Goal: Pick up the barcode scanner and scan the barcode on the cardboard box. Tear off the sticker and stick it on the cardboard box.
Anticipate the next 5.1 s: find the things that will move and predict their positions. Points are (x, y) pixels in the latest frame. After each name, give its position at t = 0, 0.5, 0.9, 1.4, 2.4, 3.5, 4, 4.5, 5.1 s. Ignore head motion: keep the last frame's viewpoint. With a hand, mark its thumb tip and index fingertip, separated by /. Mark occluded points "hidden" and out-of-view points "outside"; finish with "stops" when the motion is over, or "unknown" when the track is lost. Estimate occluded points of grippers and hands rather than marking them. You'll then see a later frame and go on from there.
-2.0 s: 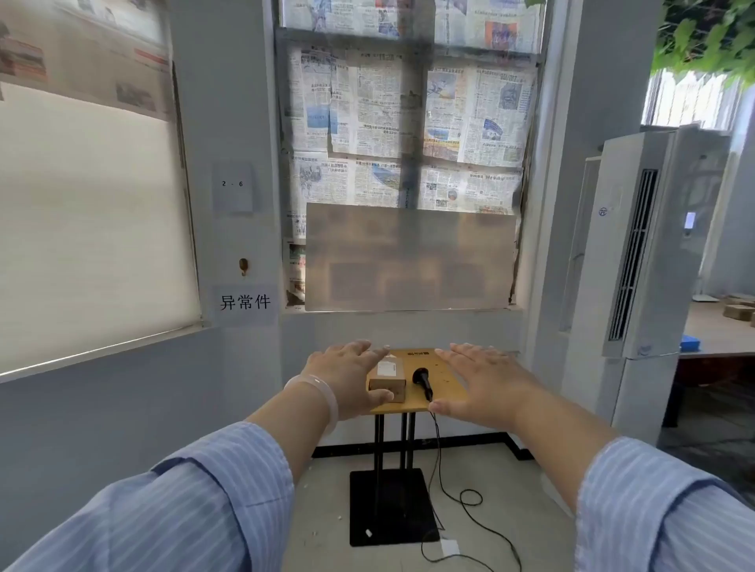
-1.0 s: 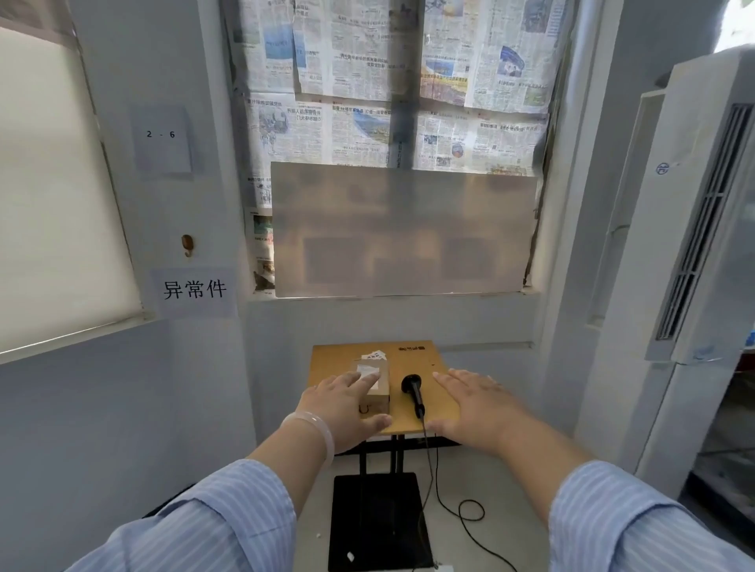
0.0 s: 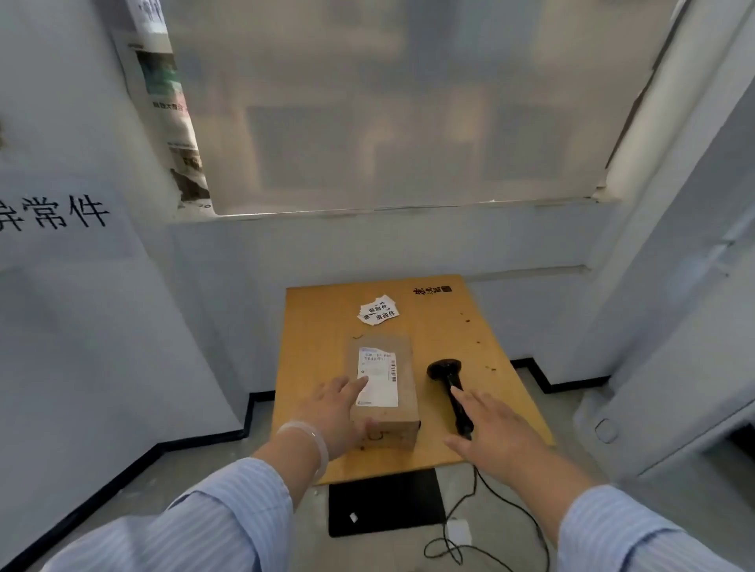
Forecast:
cardboard box with shipping label: (383, 387) (382, 381) (384, 372) (368, 355) (379, 320) (382, 374) stops
black barcode scanner: (453, 392) (453, 392) (450, 386) (449, 359) (408, 304) (443, 388) stops
left hand: (375, 413)/(363, 370) (378, 401)/(357, 368) (386, 390)/(362, 354) (369, 373)/(345, 338) (381, 342)/(359, 302) (384, 388)/(357, 353) (366, 354)/(338, 336) (360, 303)/(360, 302) (373, 319)/(372, 311)
right hand: (444, 433)/(454, 381) (448, 386)/(455, 352) (439, 382)/(450, 350) (439, 345)/(449, 322) (399, 295)/(409, 267) (431, 368)/(442, 349) (430, 350)/(448, 338) (397, 305)/(397, 299) (390, 316)/(396, 311)

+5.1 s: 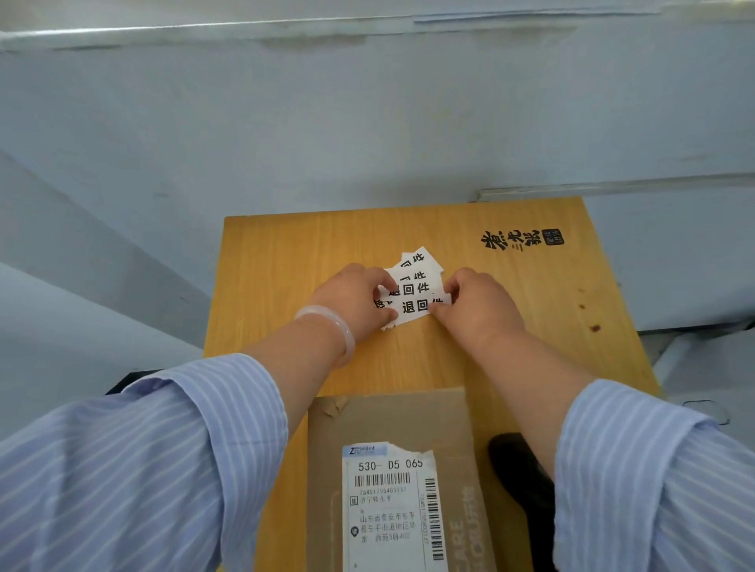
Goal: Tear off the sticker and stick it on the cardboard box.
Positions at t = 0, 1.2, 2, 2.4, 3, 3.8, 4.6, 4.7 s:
white sticker with black Chinese characters: (420, 305) (467, 353) outside outside outside (439, 539) (429, 549) (429, 545)
small white backing paper strip: hidden hidden hidden hidden hidden (168, 510) (208, 478) (215, 458)
left hand: (394, 312)/(393, 287) (399, 343)/(400, 354) (394, 555)/(440, 549) (410, 570)/outside outside (148, 520)/(154, 539) (208, 486)/(196, 489) (190, 493)/(207, 465)
right hand: (430, 303)/(443, 290) (524, 313)/(507, 306) outside/(699, 390) (719, 454)/(680, 419) outside/(465, 546) (499, 492)/(498, 516) (491, 510)/(489, 523) (488, 506)/(485, 514)

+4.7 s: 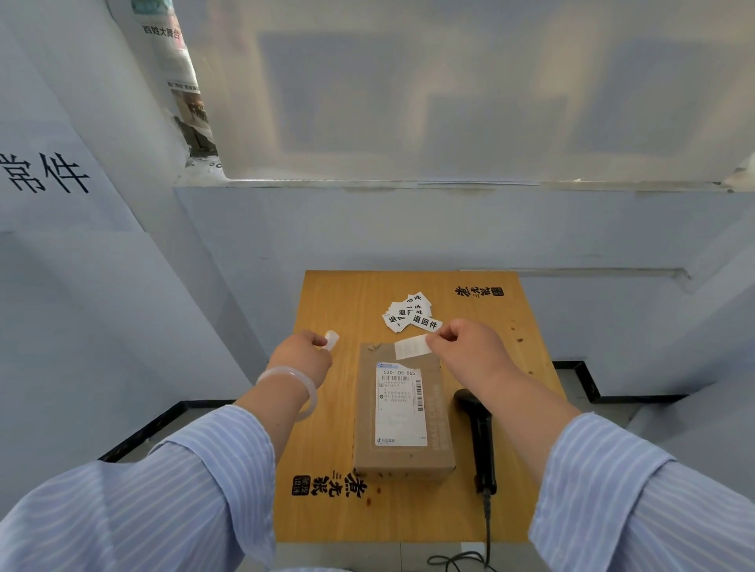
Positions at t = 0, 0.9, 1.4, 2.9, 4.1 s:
cardboard box with shipping label: (403, 408) (403, 408) (403, 408) (403, 408) (455, 148)
white sticker with black Chinese characters: (413, 347) (407, 341) (408, 343) (403, 352) (472, 36)
left hand: (320, 351)/(326, 344) (399, 325)/(405, 337) (387, 326)/(398, 343) (380, 348)/(373, 334) (442, 193)/(425, 86)
right hand: (432, 333)/(432, 343) (415, 319)/(411, 341) (425, 337)/(425, 339) (428, 357)/(440, 339) (462, 190)/(504, 73)

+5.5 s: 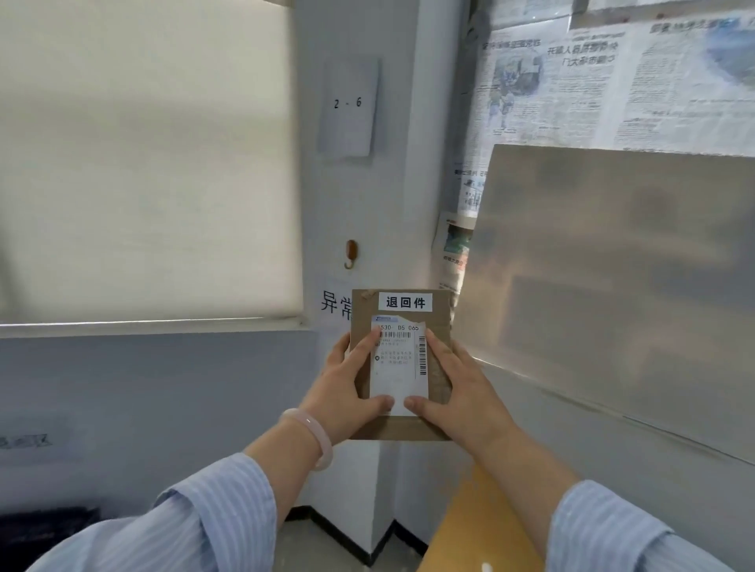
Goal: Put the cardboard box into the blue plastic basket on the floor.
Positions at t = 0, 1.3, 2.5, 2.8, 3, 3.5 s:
cardboard box with shipping label: (401, 364) outside outside outside outside outside
white sticker with black Chinese characters: (406, 302) outside outside outside outside outside
left hand: (393, 399)/(378, 325) outside outside outside outside outside
right hand: (406, 400)/(427, 324) outside outside outside outside outside

